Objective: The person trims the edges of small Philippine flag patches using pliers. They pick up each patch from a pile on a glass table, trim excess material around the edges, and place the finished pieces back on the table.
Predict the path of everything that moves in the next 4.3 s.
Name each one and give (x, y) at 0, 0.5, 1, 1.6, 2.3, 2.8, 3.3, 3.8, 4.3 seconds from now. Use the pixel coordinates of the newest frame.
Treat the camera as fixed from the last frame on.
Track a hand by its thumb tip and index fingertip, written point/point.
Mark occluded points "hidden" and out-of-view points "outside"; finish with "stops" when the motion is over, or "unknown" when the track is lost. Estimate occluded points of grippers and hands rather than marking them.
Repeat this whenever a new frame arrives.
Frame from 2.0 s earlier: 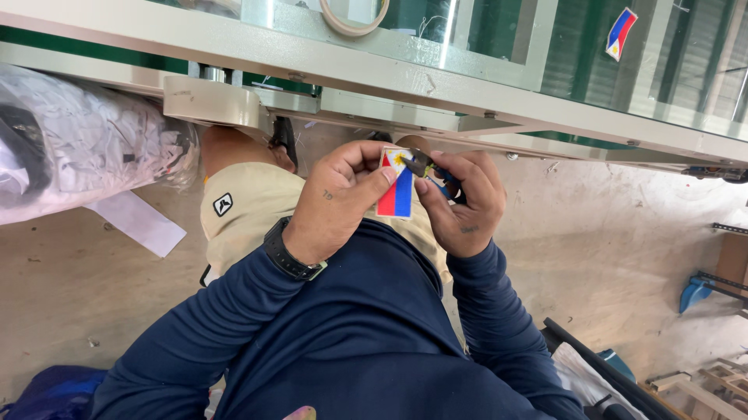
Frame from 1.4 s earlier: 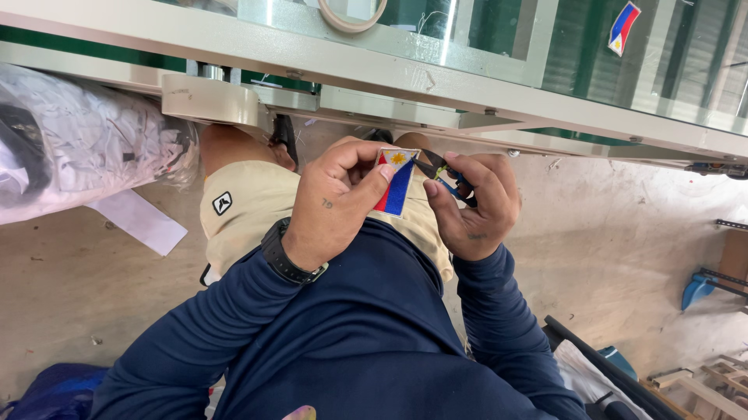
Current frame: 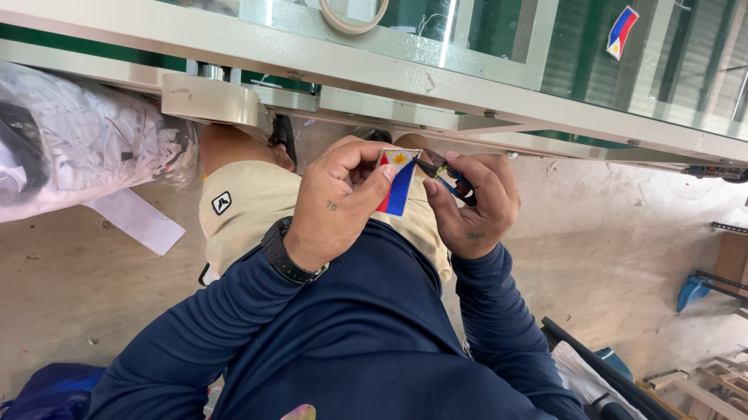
small black cutting pliers: (445, 175) (442, 174) (437, 176) (438, 174) (437, 175) (435, 175) (429, 191) (436, 176) (437, 186)
right hand: (426, 174)/(452, 157) (427, 175)/(448, 162) (421, 182)/(443, 157) (423, 180)/(448, 159) (425, 176)/(449, 159) (420, 177)/(445, 160) (411, 197)/(437, 179) (420, 178)/(444, 162) (420, 189)/(443, 168)

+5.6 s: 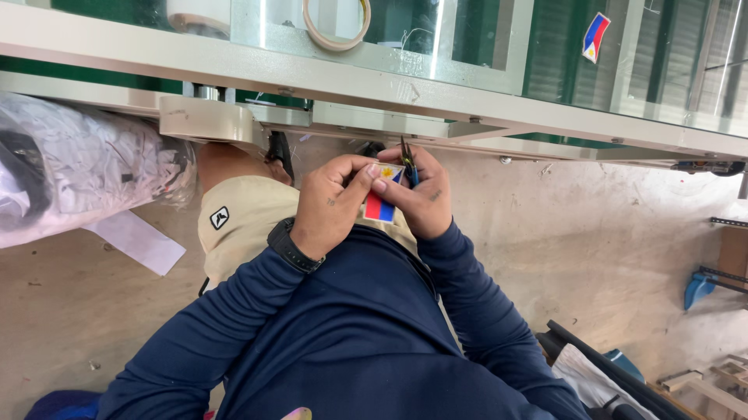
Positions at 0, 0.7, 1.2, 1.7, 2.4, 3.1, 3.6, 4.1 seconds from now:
small black cutting pliers: (409, 165) (422, 247) (577, 255) (581, 117) (540, 126) (464, 108) (465, 99) (446, 98)
Philippine flag patch: (382, 192) (398, 195) (542, 207) (616, 18) stops
left hand: (373, 169)/(378, 166) (331, 120)/(346, 138) (186, 197)/(179, 203) (237, 217)/(222, 208) outside (241, 8)/outside (208, 29)/outside outside
right hand: (380, 184)/(386, 164) (402, 207)/(409, 205) (547, 207)/(570, 209) (578, 86)/(560, 103) (530, 112)/(527, 110) (448, 95)/(429, 94) (447, 91)/(423, 89) (417, 83)/(399, 89)

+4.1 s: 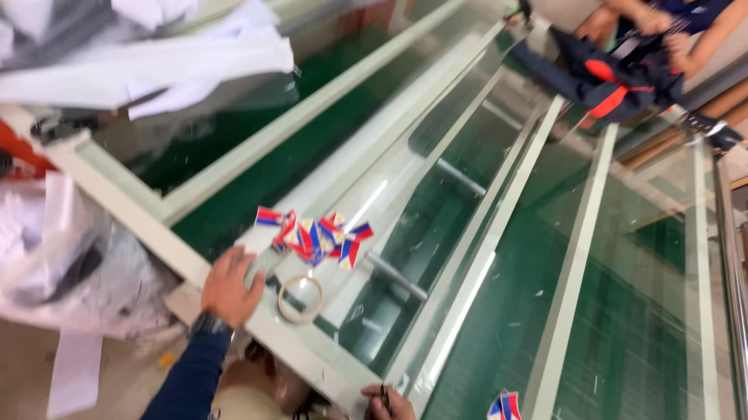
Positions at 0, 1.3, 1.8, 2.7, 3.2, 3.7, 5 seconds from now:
small black cutting pliers: (385, 398) (388, 397) (379, 368) (399, 329) (379, 320) (388, 312) (382, 337)
Philippine flag patch: (360, 233) (360, 233) (360, 233) (372, 288) (363, 291) (360, 283) (364, 283)
roll of masking tape: (300, 299) (284, 306) (245, 241) stops
left hand: (269, 264)/(259, 242) (271, 335)/(269, 326) (347, 248)/(354, 242) (349, 306)/(342, 298) (341, 304)/(331, 297) (342, 301)/(343, 290) (358, 306)/(361, 305)
right hand: (367, 375)/(356, 371) (379, 378)/(377, 377) (372, 348)/(377, 340) (370, 327)/(386, 304) (363, 311)/(368, 305) (370, 304)/(367, 305) (372, 332)/(388, 329)

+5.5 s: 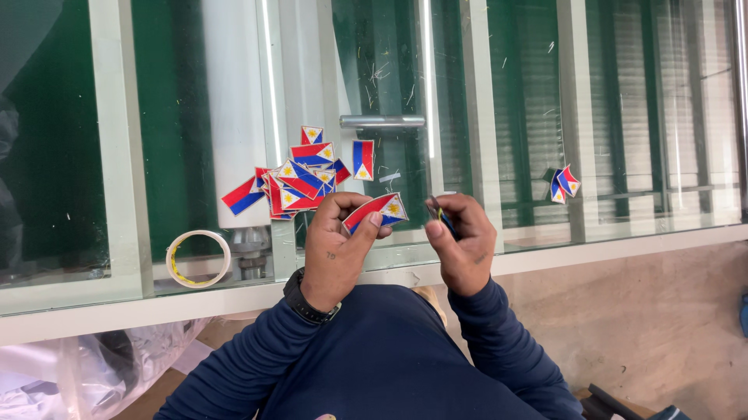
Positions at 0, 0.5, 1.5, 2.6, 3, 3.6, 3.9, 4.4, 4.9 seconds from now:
small black cutting pliers: (442, 217) (430, 224) (428, 218) (433, 225) (428, 229) (433, 227) (426, 225) (425, 234) (436, 226)
Philippine flag patch: (375, 213) (371, 218) (377, 218) (375, 221) (377, 219) (381, 221) (380, 223) (383, 226) (378, 222)
left hand: (375, 215)/(370, 203) (373, 222)/(364, 205) (378, 221)/(376, 208) (377, 217)/(380, 206) (368, 211)/(379, 204) (375, 214)/(384, 204) (378, 218)/(384, 207) (380, 219)/(386, 209) (375, 216)/(380, 204)
right hand: (425, 222)/(432, 206) (408, 224)/(428, 200) (412, 222)/(427, 194) (415, 232)/(419, 219) (414, 236)/(423, 212) (421, 230)/(428, 216) (436, 217)/(420, 226) (430, 221)/(419, 240) (428, 230)/(429, 219)

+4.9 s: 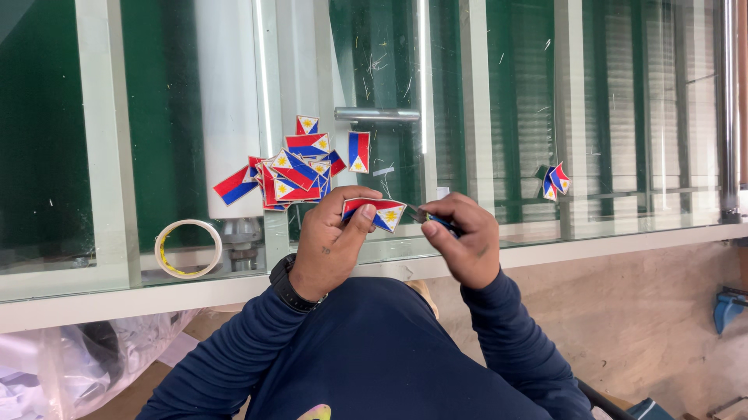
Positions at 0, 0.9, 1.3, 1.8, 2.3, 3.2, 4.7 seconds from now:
left hand: (371, 208)/(376, 196) (379, 219)/(381, 202) (380, 220)/(382, 203) (380, 220)/(381, 202) (373, 214)/(375, 190) (387, 221)/(399, 208) (387, 224)/(397, 208)
right hand: (423, 223)/(424, 212) (413, 221)/(434, 204) (412, 221)/(432, 204) (416, 217)/(432, 208) (414, 225)/(434, 208) (410, 219)/(430, 201) (407, 221)/(424, 205)

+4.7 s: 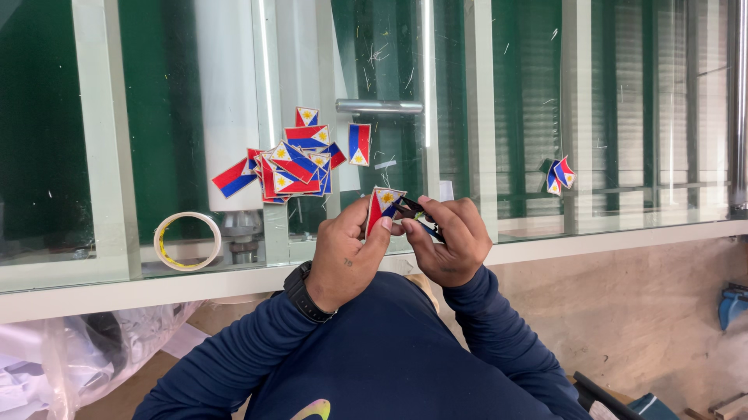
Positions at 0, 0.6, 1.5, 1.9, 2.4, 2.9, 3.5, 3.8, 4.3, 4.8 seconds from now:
left hand: (387, 218)/(397, 202) (386, 220)/(398, 202) (385, 216)/(394, 196) (387, 216)/(396, 197) (387, 218)/(393, 195) (386, 217)/(396, 199) (385, 216)/(398, 200) (385, 216)/(398, 200) (388, 216)/(401, 201) (385, 212)/(402, 221)

